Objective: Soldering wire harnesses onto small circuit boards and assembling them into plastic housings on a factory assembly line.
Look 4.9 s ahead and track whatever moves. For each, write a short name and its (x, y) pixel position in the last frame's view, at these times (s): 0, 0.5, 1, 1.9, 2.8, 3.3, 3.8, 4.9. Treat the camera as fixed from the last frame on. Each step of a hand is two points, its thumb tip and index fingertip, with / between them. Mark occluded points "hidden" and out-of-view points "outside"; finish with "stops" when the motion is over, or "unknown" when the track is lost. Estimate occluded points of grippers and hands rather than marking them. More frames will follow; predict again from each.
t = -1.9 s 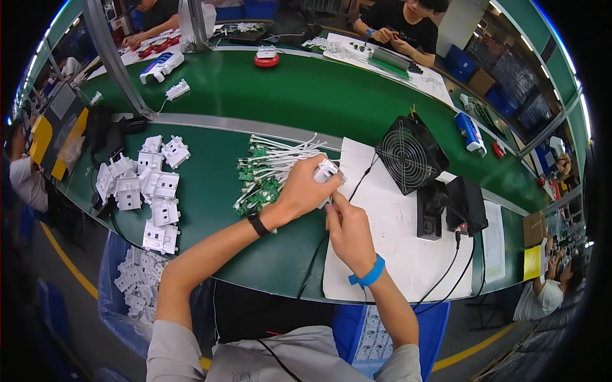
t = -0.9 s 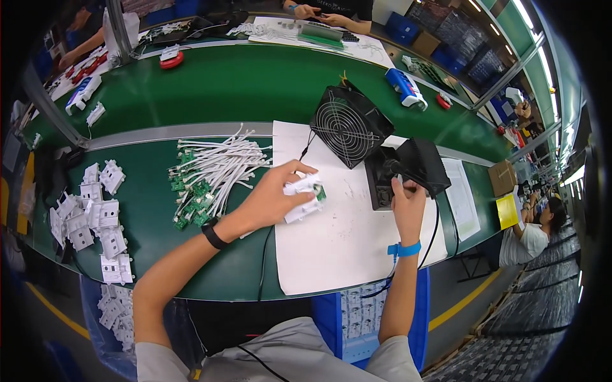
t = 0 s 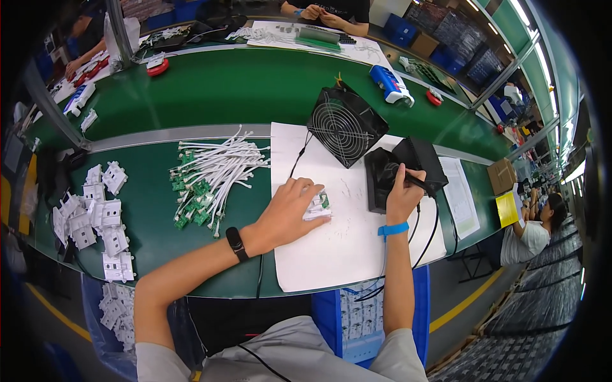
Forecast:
white plastic housing with wired circuit board: (317, 204) (317, 209) (305, 201) (305, 196) (307, 197) (309, 193) (321, 189) (322, 191)
black soldering iron: (411, 179) (414, 180) (408, 196) (366, 196) (371, 200) (377, 192) (368, 202) (374, 201)
left hand: (319, 214)/(320, 187) (314, 222)/(320, 189) (301, 217)/(310, 194) (299, 219)/(310, 199) (294, 216)/(308, 198) (294, 220)/(307, 200) (321, 222)/(321, 198) (321, 224)/(320, 201)
right hand: (402, 165)/(403, 171) (404, 163)/(404, 172) (418, 192)/(413, 197) (364, 193)/(370, 200) (358, 202)/(367, 210) (372, 195)/(379, 197) (365, 199)/(373, 207) (377, 196)/(385, 208)

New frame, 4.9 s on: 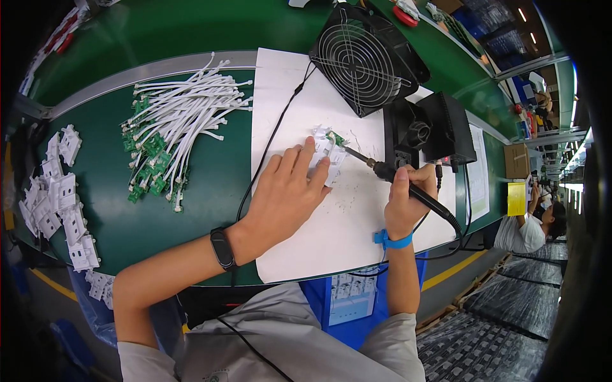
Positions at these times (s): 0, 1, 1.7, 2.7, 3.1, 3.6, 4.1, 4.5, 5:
white plastic housing with wired circuit board: (327, 155) (328, 156) (96, 117) (33, 101) stops
white plastic housing: (70, 145) (70, 145) (70, 145) (67, 146) (55, 144) (115, 225) (161, 267) (179, 268) (168, 246)
green circuit board with white wire: hidden hidden hidden hidden (165, 82) (171, 195) (218, 225) (232, 230) (221, 211)
black soldering iron: (400, 180) (440, 148) (443, 153) (433, 143) stops
left hand: (319, 189)/(321, 160) (324, 188)/(322, 159) (247, 94)/(227, 45) (83, 152)/(73, 121) (88, 146)/(70, 85) (145, 222)/(142, 110) (171, 250)/(210, 206) (181, 255)/(220, 222) (193, 243)/(180, 162)
right hand: (399, 165)/(405, 182) (434, 128)/(436, 141) (433, 141)/(436, 137) (167, 151)/(162, 138) (172, 88)/(158, 81) (153, 167)/(156, 158) (198, 206)/(217, 194) (203, 217)/(223, 207) (204, 194)/(208, 195)

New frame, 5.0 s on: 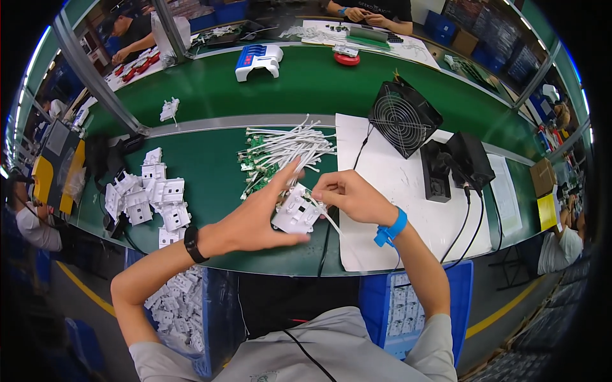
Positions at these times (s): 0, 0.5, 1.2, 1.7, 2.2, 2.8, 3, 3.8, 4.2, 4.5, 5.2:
white plastic housing: (297, 211) (311, 172) (367, 197) (368, 193) (363, 189) stops
green circuit board with white wire: (320, 209) (326, 177) (376, 193) (375, 188) (370, 190) stops
black soldering iron: (457, 170) (457, 170) (462, 177) (474, 184) (433, 180) (419, 195) (420, 193) (420, 192) (423, 195) (422, 197) (419, 211)
left hand: (300, 227)/(303, 171) (316, 164)/(314, 157) (372, 192)/(373, 170) (375, 190)/(377, 170) (341, 207)/(359, 184) unknown
right hand: (312, 196)/(312, 200) (330, 193)/(330, 183) (451, 165)/(453, 169) (472, 181)/(472, 177) (429, 173)/(428, 174) (414, 184)/(417, 190) (413, 185)/(416, 190) (415, 180)/(417, 189) (420, 183)/(422, 192) (418, 185)/(421, 193) (412, 202)/(419, 203)

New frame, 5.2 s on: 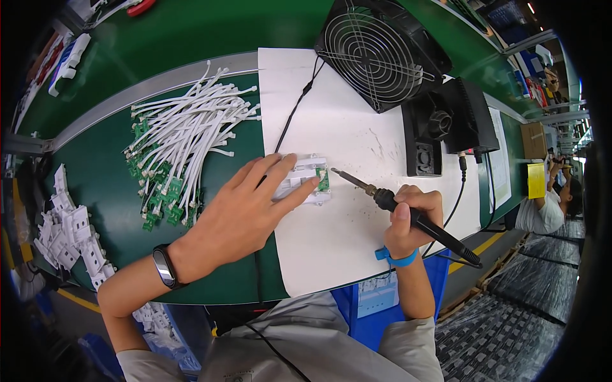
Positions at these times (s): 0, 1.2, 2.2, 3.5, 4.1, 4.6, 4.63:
white plastic housing: (309, 180) (306, 181) (324, 157) (337, 164) stops
green circuit board with white wire: (322, 179) (318, 176) (334, 142) (345, 143) stops
black soldering iron: (402, 209) (413, 195) (432, 175) (403, 201) (398, 191) stops
left hand: (266, 206)/(310, 179) (273, 207)/(305, 183) (321, 199)/(322, 165) (332, 201)/(331, 171) stops
right hand: (393, 200)/(403, 198) (405, 177)/(408, 193) (422, 167)/(426, 160) (396, 187)/(406, 195) (387, 182)/(399, 184) (394, 176)/(403, 184) (395, 176)/(404, 184)

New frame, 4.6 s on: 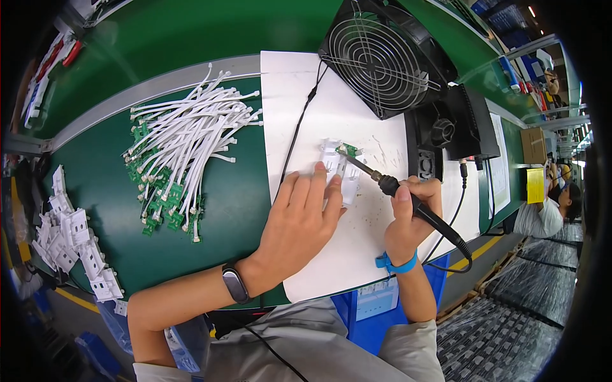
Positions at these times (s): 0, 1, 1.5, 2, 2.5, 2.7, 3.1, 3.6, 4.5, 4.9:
white plastic housing: (339, 170) (345, 172) (347, 173) (350, 174) (337, 195) (329, 213) (177, 287) hidden hidden hidden
white plastic housing: (76, 227) (76, 227) (76, 227) (76, 227) (76, 227) (76, 227) (76, 227) (76, 227) (69, 208) (74, 182)
green circuit board with white wire: (349, 151) (354, 154) (356, 156) (357, 161) (349, 174) (346, 189) (177, 244) hidden hidden hidden
black soldering iron: (403, 196) (417, 200) (441, 209) (486, 181) (456, 140) stops
right hand: (397, 184)/(406, 192) (416, 185)/(419, 196) (446, 196)/(446, 206) (490, 174)/(487, 181) (437, 134)/(455, 124) (428, 170)/(449, 165) (406, 220)/(417, 232) (396, 217)/(406, 229) (170, 158)/(165, 148) (173, 134)/(175, 131)

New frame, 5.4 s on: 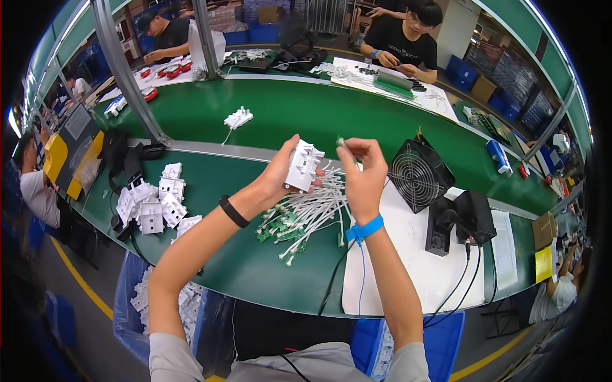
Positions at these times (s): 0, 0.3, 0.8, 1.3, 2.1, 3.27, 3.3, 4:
white plastic housing: (304, 165) (325, 176) (332, 186) (369, 185) (395, 213) (394, 211) (395, 211) (388, 213)
green circuit board with white wire: (341, 143) (344, 161) (349, 182) (373, 194) (401, 211) (398, 210) (399, 211) (393, 214)
black soldering iron: (461, 224) (461, 224) (461, 224) (461, 224) (463, 230) (464, 230) (465, 232) (440, 232)
left hand: (295, 134)/(320, 158) (322, 142)/(342, 167) (344, 174)/(341, 180) (371, 184)/(367, 186) (393, 222)/(396, 197) (386, 221)/(398, 207) (386, 221)/(398, 207) (377, 224)/(391, 210)
right hand: (341, 149)/(347, 143) (345, 169)/(351, 161) (350, 187)/(348, 174) (365, 209)/(364, 202) (454, 219)/(457, 222) (455, 217)/(456, 218) (457, 218)/(458, 219) (433, 224)/(434, 226)

